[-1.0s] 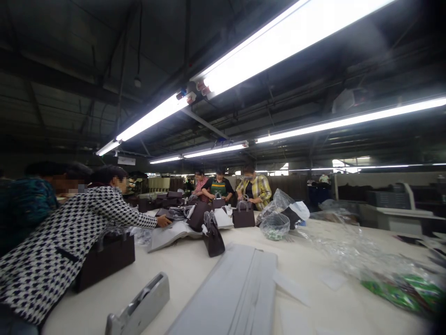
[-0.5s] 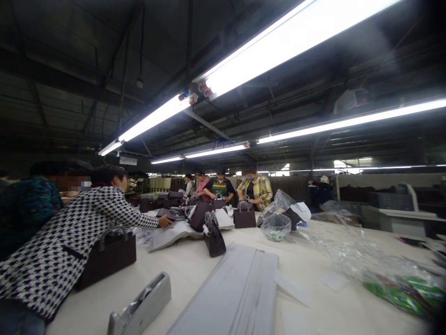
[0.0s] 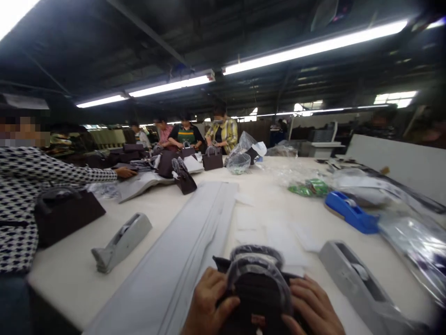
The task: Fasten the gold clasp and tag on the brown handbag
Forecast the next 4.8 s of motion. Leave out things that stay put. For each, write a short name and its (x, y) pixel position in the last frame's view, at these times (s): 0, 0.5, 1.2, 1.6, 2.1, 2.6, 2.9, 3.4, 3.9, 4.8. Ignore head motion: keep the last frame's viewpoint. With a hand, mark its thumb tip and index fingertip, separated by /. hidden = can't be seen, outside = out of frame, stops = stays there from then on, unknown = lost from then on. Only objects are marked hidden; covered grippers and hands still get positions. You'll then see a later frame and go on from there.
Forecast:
dark brown handbag with gold clasp straps: (256, 300) (265, 309) (264, 311) (262, 309) (260, 304) (260, 302) (260, 301) (261, 304) (262, 302) (264, 303)
left hand: (236, 300)/(237, 295) (234, 298)/(235, 282) (259, 331)/(260, 327) outside (258, 330)/(258, 332) outside/(257, 332) (262, 333)/(264, 331) outside outside/(261, 333) outside
right hand: (287, 317)/(285, 305) (318, 317)/(318, 296) outside outside/(260, 331) outside (265, 334)/(262, 325) outside/(261, 332) outside/(272, 331) outside/(266, 325) outside

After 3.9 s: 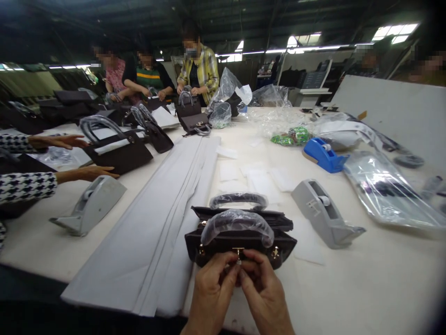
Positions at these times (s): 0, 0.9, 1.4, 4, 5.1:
left hand: (236, 268)/(239, 262) (237, 266)/(242, 268) (235, 270)/(238, 271) unknown
right hand: (243, 271)/(244, 255) (243, 269)/(238, 264) (244, 270)/(241, 259) (298, 317)/(285, 304) (261, 269)/(255, 262)

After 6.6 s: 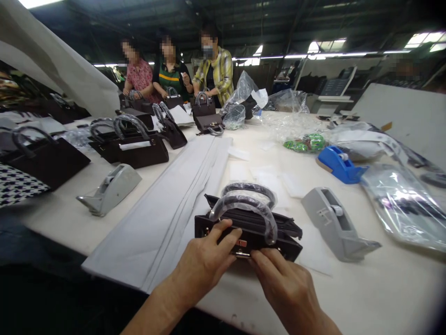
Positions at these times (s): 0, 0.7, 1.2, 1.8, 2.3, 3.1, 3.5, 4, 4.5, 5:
dark brown handbag with gold clasp straps: (247, 233) (248, 233) (249, 234) (252, 232) (252, 229) stops
left hand: (232, 254)/(240, 232) (235, 252)/(242, 246) (237, 244)/(238, 244) (240, 250)/(241, 243) (241, 247)/(244, 241) (237, 247)/(249, 240) (240, 259)/(247, 257) (248, 251)/(253, 244) (246, 250)/(257, 243) (245, 253)/(254, 248)
right hand: (262, 261)/(252, 254) (264, 259)/(248, 247) (241, 270)/(238, 267) (255, 261)/(250, 256) (258, 256)/(255, 252) (273, 255)/(269, 244) (273, 248)/(265, 240) (271, 251)/(259, 244) (270, 250)/(257, 239) (269, 252)/(254, 241)

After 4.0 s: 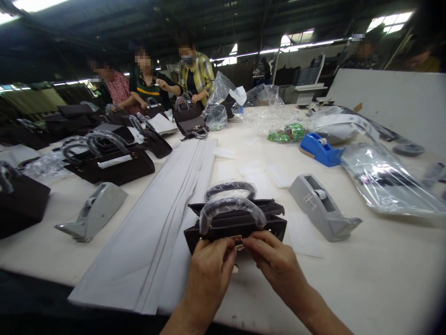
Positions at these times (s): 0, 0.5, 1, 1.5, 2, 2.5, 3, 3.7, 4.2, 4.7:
left hand: (234, 252)/(237, 245) (232, 252)/(240, 243) (232, 254)/(239, 248) (231, 252)/(237, 241) (234, 246)/(238, 234) (232, 246)/(239, 237) (232, 247)/(238, 237) (229, 251)/(238, 235) (231, 252)/(238, 238) (226, 258)/(227, 240)
right hand: (255, 249)/(243, 244) (254, 247)/(240, 238) (253, 250)/(238, 241) (249, 251)/(241, 243) (259, 251)/(249, 242) (253, 249)/(244, 240) (249, 245)/(243, 243) (255, 268)/(249, 264) (235, 263)/(234, 271) (276, 270)/(274, 282)

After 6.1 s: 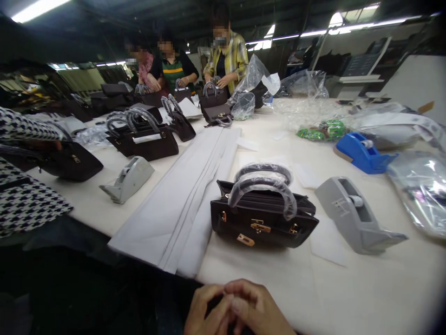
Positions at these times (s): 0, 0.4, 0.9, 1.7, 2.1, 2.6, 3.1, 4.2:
dark brown handbag with gold clasp straps: (263, 213) (263, 213) (264, 215) (264, 217) (262, 217) (262, 212) (261, 220) (261, 222)
left hand: (226, 314)/(231, 296) (239, 266)/(244, 261) (239, 244)/(245, 256) (227, 234)/(238, 242) (216, 235)/(231, 238) (228, 257)/(230, 246) (225, 252)/(224, 261) (228, 265)/(231, 263)
right hand: (237, 295)/(227, 296) (287, 271)/(282, 275) (276, 271)/(271, 267) (246, 261)/(248, 271) (233, 256)/(238, 266) (238, 238)/(241, 251) (227, 235)/(231, 245) (231, 247)/(227, 251)

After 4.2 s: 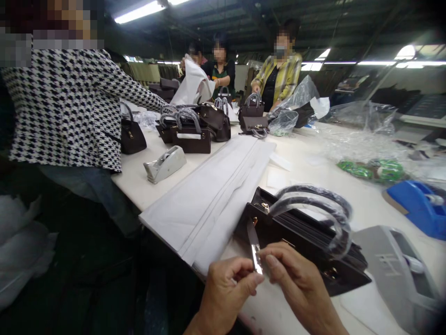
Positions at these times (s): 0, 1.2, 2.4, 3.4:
left hand: (262, 278)/(262, 276) (255, 264)/(255, 274) (250, 255)/(257, 248) (246, 250)/(251, 256)
right hand: (270, 260)/(264, 263) (277, 257)/(268, 275) (261, 272)/(254, 267) (258, 269)/(252, 261)

